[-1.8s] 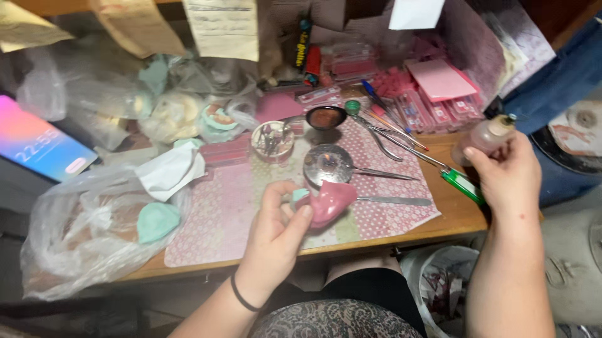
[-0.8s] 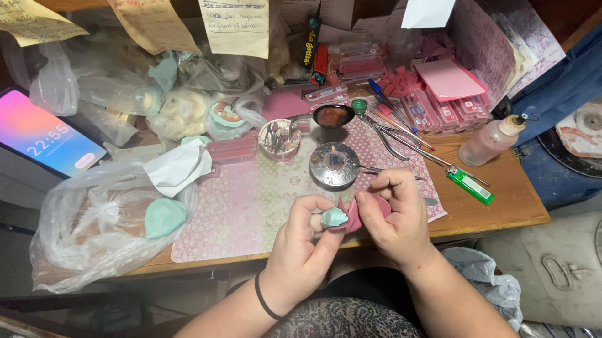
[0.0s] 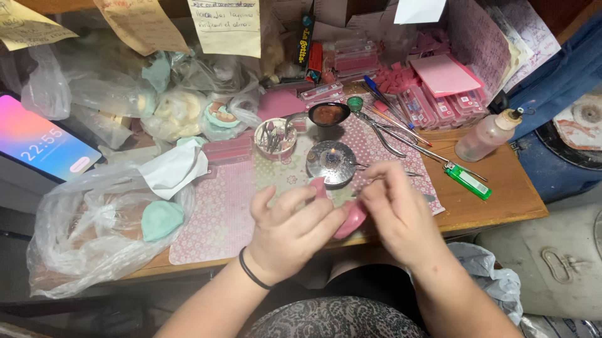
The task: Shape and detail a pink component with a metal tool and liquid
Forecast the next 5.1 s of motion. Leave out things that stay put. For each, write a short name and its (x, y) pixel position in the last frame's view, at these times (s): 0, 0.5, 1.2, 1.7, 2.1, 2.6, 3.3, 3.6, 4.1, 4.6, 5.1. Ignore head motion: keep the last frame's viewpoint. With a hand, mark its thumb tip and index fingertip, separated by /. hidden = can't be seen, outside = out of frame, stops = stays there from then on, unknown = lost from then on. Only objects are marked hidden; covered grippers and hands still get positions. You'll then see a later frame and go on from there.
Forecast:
teal dental cast covered with pink wax: (346, 217) (341, 233) (349, 248) (358, 257) (362, 222) (334, 195) (323, 186) (329, 189) (337, 198) (339, 207) (323, 234)
plastic alcohol torch bottle: (487, 136) (487, 136) (487, 136) (487, 136) (487, 136) (494, 139) (369, 220) (372, 204) (452, 165) (489, 139) (489, 139)
left hand: (347, 212)/(340, 217) (328, 235)/(346, 227) (336, 252)/(348, 245) (342, 257)/(353, 257) (333, 232)/(348, 233) (317, 212)/(330, 217) (307, 213)/(323, 211) (312, 214)/(328, 215) (313, 217)/(321, 219) (319, 230)/(335, 211) (310, 229)/(324, 227)
right hand: (368, 185)/(367, 180) (353, 256)/(351, 229) (360, 260)/(360, 243) (370, 260)/(371, 249) (375, 227)/(376, 192) (466, 147)/(505, 138) (354, 241)/(371, 203) (356, 222)/(374, 189) (431, 174)/(460, 156) (506, 150)/(542, 136) (344, 250)/(345, 223)

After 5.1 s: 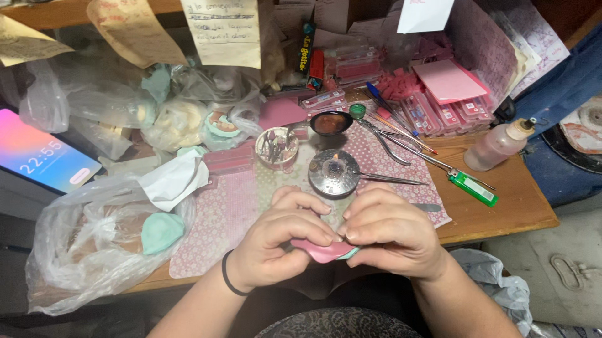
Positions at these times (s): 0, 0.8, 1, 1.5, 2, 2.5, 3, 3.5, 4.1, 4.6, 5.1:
teal dental cast covered with pink wax: (325, 250) (325, 240) (324, 239) (334, 234) (339, 231) (327, 213) (338, 207) (337, 204) (309, 188) stops
plastic alcohol torch bottle: (497, 146) (497, 146) (497, 146) (497, 146) (497, 146) (497, 146) (497, 146) (497, 146) (496, 151) (336, 230) (330, 230)
left hand: (313, 244)/(327, 243) (314, 238)/(332, 230) (313, 241)/(316, 230) (318, 236)/(325, 232) (319, 232)/(324, 222) (310, 218)/(308, 186) (319, 221)/(309, 198) (339, 229)/(312, 176) (315, 218)/(287, 159) (307, 207)/(280, 158) (306, 208)/(283, 163)
right hand: (348, 266)/(349, 238) (347, 259)/(339, 240) (345, 253)/(335, 240) (349, 240)/(347, 227) (360, 241)/(361, 234) (340, 237)/(339, 229) (352, 220)/(372, 194) (358, 223)/(379, 197) (469, 155)/(518, 145) (323, 257)/(342, 211) (319, 256)/(335, 212)

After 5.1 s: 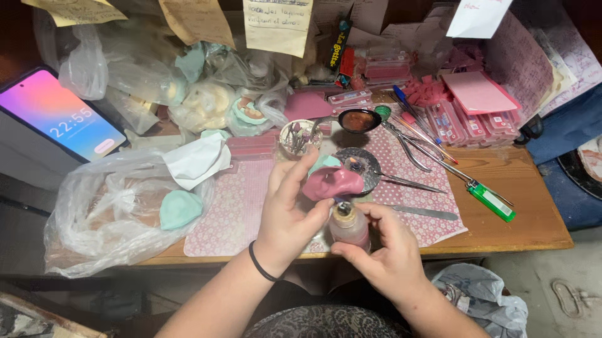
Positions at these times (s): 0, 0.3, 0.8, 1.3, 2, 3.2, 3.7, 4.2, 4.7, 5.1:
teal dental cast covered with pink wax: (331, 180) (333, 183) (327, 181) (325, 184) (331, 193) (333, 198) (332, 198) (334, 203) (337, 207) (339, 211)
plastic alcohol torch bottle: (349, 225) (371, 215) (524, 168) (519, 162) stops
flat metal scalpel: (421, 212) (421, 212) (421, 212) (421, 212) (427, 201) (374, 222) (372, 219) (382, 219) (386, 213) (393, 212)
left hand: (328, 200)/(313, 152) (329, 202)/(316, 157) (329, 205)/(308, 150) (332, 210)/(311, 150) (336, 217)/(322, 166) (343, 224)/(335, 184) (343, 223)/(335, 184) (342, 226)/(339, 186) (341, 230)/(341, 186) (340, 214)/(342, 185)
right hand: (335, 249)/(355, 208) (356, 232)/(380, 200) (503, 172)/(544, 159) (437, 203)/(436, 199) (443, 216)/(431, 205) (351, 225)/(364, 232) (348, 225)/(363, 233) (355, 229)/(371, 232) (357, 223)/(368, 226) (363, 224)/(377, 229)

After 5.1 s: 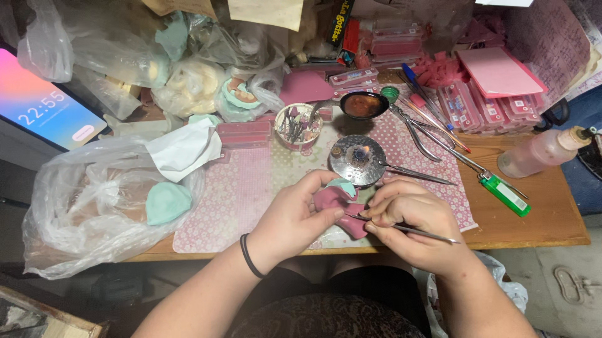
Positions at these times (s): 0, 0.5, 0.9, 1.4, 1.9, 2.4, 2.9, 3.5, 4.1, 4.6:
teal dental cast covered with pink wax: (340, 207) (341, 207) (341, 204) (347, 195) (347, 184) (346, 184) (340, 185) (347, 195) (337, 192) (337, 189)
plastic alcohol torch bottle: (541, 153) (541, 153) (541, 153) (541, 152) (378, 223) (364, 230) (401, 222) (533, 152) stops
flat metal scalpel: (404, 228) (435, 237) (573, 251) (552, 179) (415, 237) (405, 244) (438, 244) (551, 179) (389, 237) (385, 226)
left hand: (340, 210)/(343, 178) (340, 210)/(342, 185) (325, 188)/(335, 181) (329, 200)/(329, 186) (336, 205)/(332, 179) (335, 208)/(330, 187) (331, 206)/(324, 178) (328, 197)/(332, 180) (322, 192)/(321, 170) (326, 193)/(324, 173)
right hand: (365, 223)/(380, 229) (388, 232)/(411, 238) (568, 206)/(548, 185) (507, 163)/(565, 167) (365, 248)/(411, 235) (351, 259)/(397, 242) (385, 246)/(431, 241) (510, 154)/(564, 162) (363, 228)/(370, 219) (353, 210)/(368, 213)

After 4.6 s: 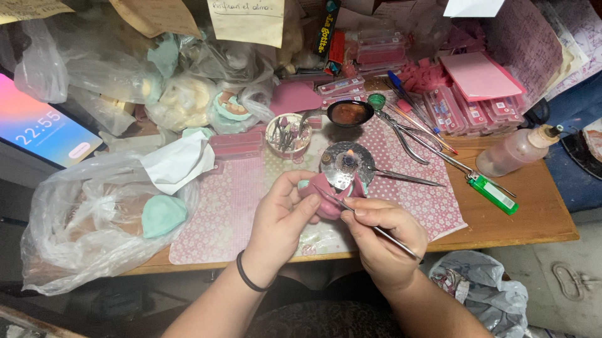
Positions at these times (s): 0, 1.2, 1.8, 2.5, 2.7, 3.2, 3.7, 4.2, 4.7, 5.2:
teal dental cast covered with pink wax: (329, 195) (331, 196) (331, 195) (330, 193) (331, 193) (336, 195) (338, 197) (341, 201) (342, 214) (354, 240)
flat metal scalpel: (375, 229) (375, 224) (372, 231) (372, 233) (372, 235) (376, 237) (386, 241) (394, 244) (446, 237) (392, 235)
left hand: (318, 199)/(316, 180) (319, 200)/(315, 183) (322, 200)/(318, 184) (318, 198)/(313, 182) (319, 197)/(314, 182) (322, 200)/(318, 184) (324, 202)/(320, 184) (327, 204)/(324, 187) (327, 206)/(333, 183) (354, 223)/(366, 196)
right hand: (345, 215)/(359, 218) (348, 215)/(361, 220) (347, 219)/(364, 228) (348, 218)/(364, 229) (346, 220)/(362, 230) (350, 226)/(363, 230) (362, 231)/(373, 237) (367, 237)/(377, 241) (409, 233)/(415, 229) (349, 241)/(373, 217)

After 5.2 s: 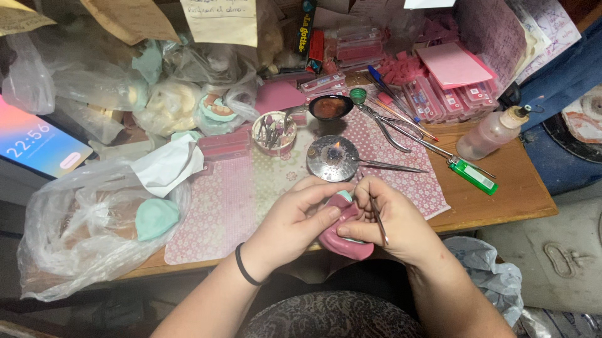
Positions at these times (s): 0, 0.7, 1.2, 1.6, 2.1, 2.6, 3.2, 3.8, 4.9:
teal dental cast covered with pink wax: (342, 228) (340, 223) (337, 230) (338, 224) (347, 210) (347, 211) (342, 208) (308, 186) (319, 179)
plastic alcohol torch bottle: (490, 133) (490, 133) (490, 133) (490, 133) (490, 133) (490, 133) (490, 133) (490, 133) (364, 204)
flat metal scalpel: (379, 222) (390, 215) (384, 215) (429, 199) (406, 216) (413, 230) (401, 221) (523, 163) (402, 218)
pink wax strip: hidden (359, 199) (356, 207) (403, 191) (417, 187) stops
left hand: (340, 211)/(350, 185) (339, 202)/(348, 182) (342, 214)/(349, 196) (333, 208)/(336, 180) (337, 218)/(332, 195) (344, 224)/(340, 193) (354, 223)/(329, 176) (315, 197)/(303, 173) (306, 201)/(310, 162)
right hand: (338, 230)/(360, 206) (352, 215)/(373, 193) (357, 214)/(378, 219) (398, 196)/(422, 200) (366, 218)/(397, 216) (369, 225)/(405, 233) (359, 218)/(393, 222) (489, 145)/(537, 151) (356, 224)/(398, 220)

